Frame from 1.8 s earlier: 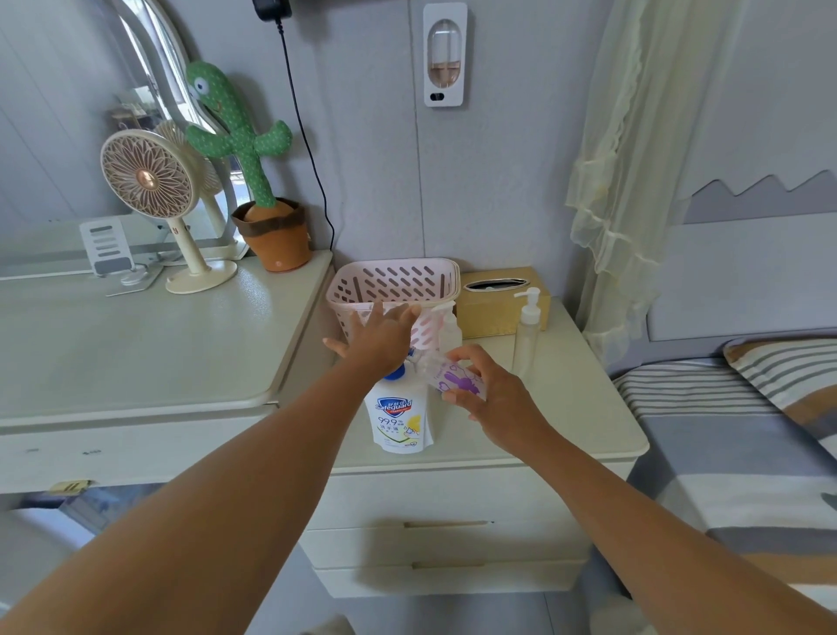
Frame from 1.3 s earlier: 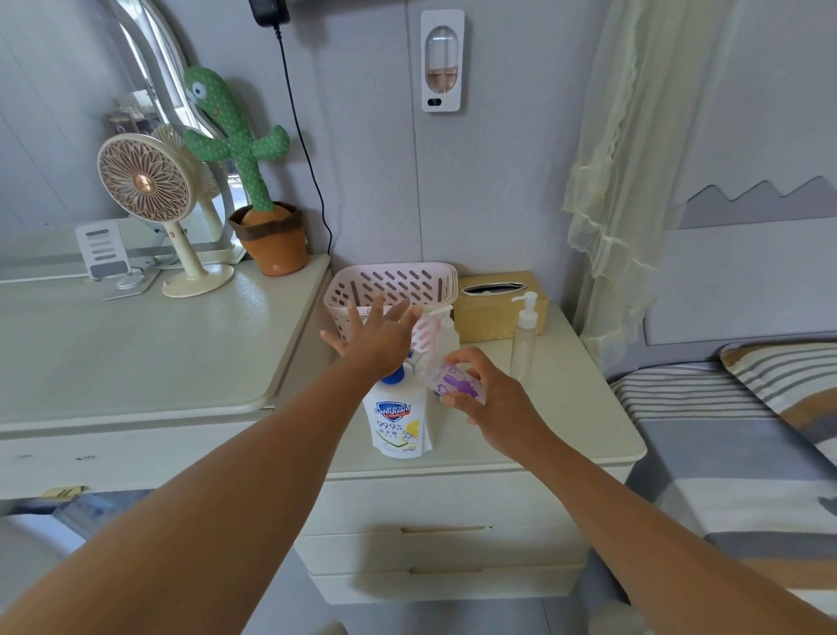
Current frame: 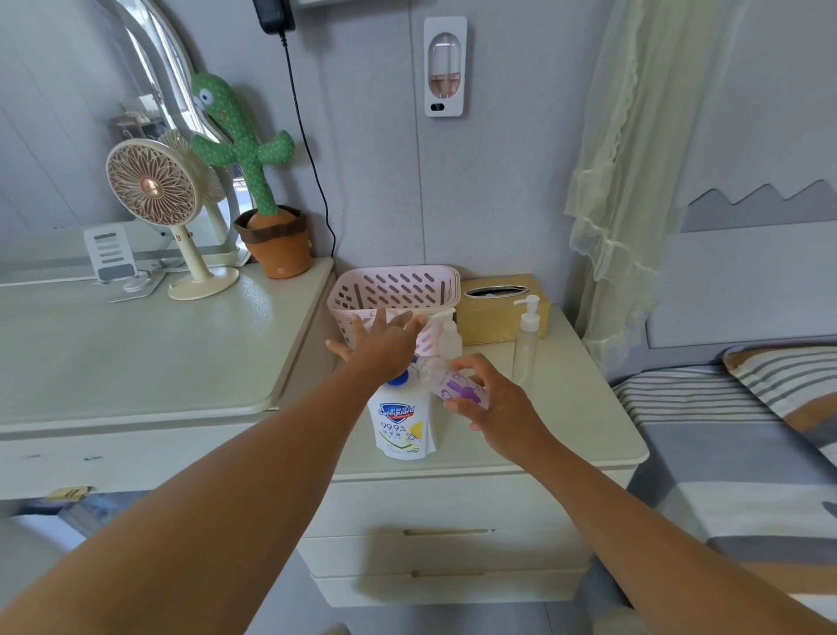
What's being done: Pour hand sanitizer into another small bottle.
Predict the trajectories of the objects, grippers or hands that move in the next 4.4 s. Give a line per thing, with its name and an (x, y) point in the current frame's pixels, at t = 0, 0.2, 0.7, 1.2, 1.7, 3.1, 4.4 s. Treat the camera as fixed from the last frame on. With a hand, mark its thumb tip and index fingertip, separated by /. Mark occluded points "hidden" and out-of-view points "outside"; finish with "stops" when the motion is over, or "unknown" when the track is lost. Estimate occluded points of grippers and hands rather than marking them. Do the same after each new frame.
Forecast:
left hand: (412, 323)/(412, 308) (420, 309)/(409, 301) (421, 309)/(409, 300) (421, 307)/(411, 302) (421, 311)/(412, 304) (410, 322)/(408, 307) (419, 308)/(412, 303)

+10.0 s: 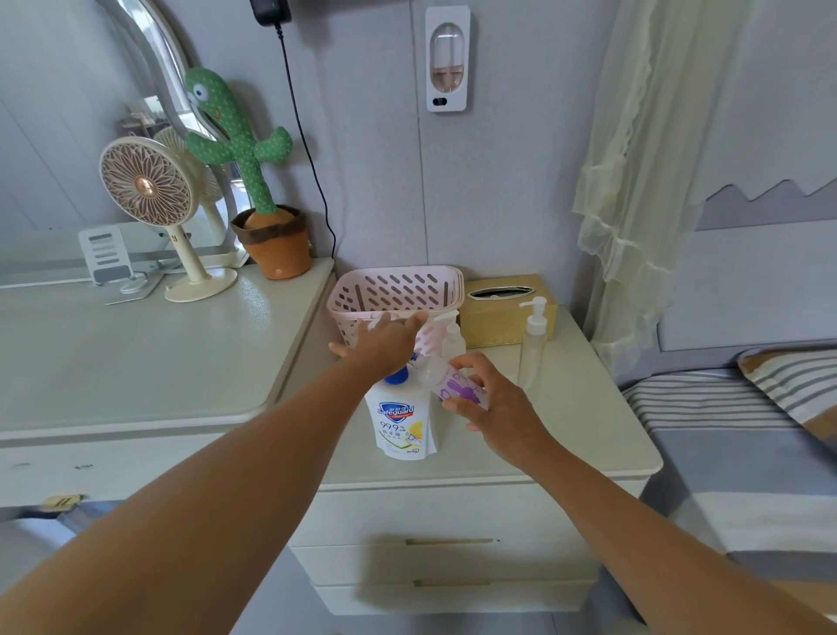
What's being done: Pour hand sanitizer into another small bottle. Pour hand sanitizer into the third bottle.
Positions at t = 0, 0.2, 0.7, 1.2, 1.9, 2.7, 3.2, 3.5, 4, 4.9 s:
small clear bottle with purple label: (452, 384) (450, 379) (451, 379) (449, 380) (443, 377) (471, 371) (473, 392) (440, 387) (434, 405) (428, 413)
left hand: (415, 315)/(410, 315) (420, 306)/(404, 318) (420, 303)/(402, 315) (419, 302)/(404, 320) (405, 273)/(396, 313) (423, 284)/(422, 282) (478, 369)/(469, 372) (452, 380)/(434, 374) (447, 403)/(425, 391) (441, 411)/(422, 396)
right hand: (443, 393)/(449, 359) (440, 391)/(445, 357) (440, 389)/(445, 356) (439, 387)/(445, 355) (432, 380)/(442, 352) (460, 372)/(471, 346) (461, 392)/(477, 363) (471, 420)/(479, 392) (475, 423)/(465, 397) (453, 400)/(454, 400)

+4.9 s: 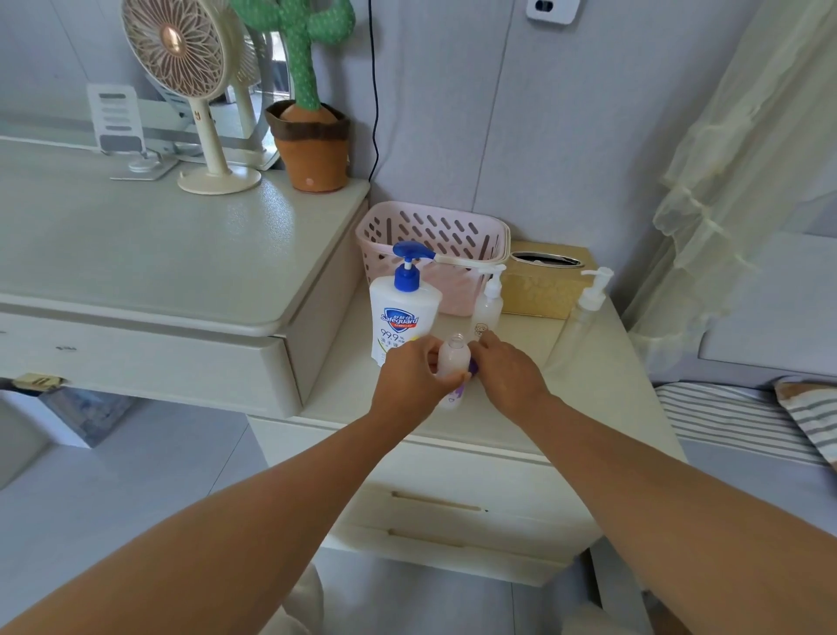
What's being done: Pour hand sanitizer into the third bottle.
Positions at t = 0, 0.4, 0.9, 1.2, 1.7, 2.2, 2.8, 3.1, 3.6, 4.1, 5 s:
small clear bottle with purple label: (452, 371) (448, 366) (445, 471) (435, 580) (422, 626) outside outside outside outside outside outside
purple spray cap: (472, 365) (485, 330) (712, 393) hidden hidden outside hidden hidden hidden hidden hidden
left hand: (468, 371)/(448, 351) (466, 371)/(443, 346) (478, 469)/(453, 433) (476, 589)/(450, 524) outside/(437, 574) outside/(469, 585) outside/(477, 566) outside/(481, 567) outside/(495, 570) outside/(493, 589) outside/(497, 587)
right hand: (477, 363)/(478, 363) (483, 336)/(485, 327) (608, 357)/(585, 341) (759, 463)/(705, 408) (702, 516)/(640, 444) (489, 569)/(469, 497) (480, 603)/(489, 506) (490, 588)/(500, 545) (481, 610)/(512, 529) (505, 624)/(504, 526) (498, 605)/(488, 536)

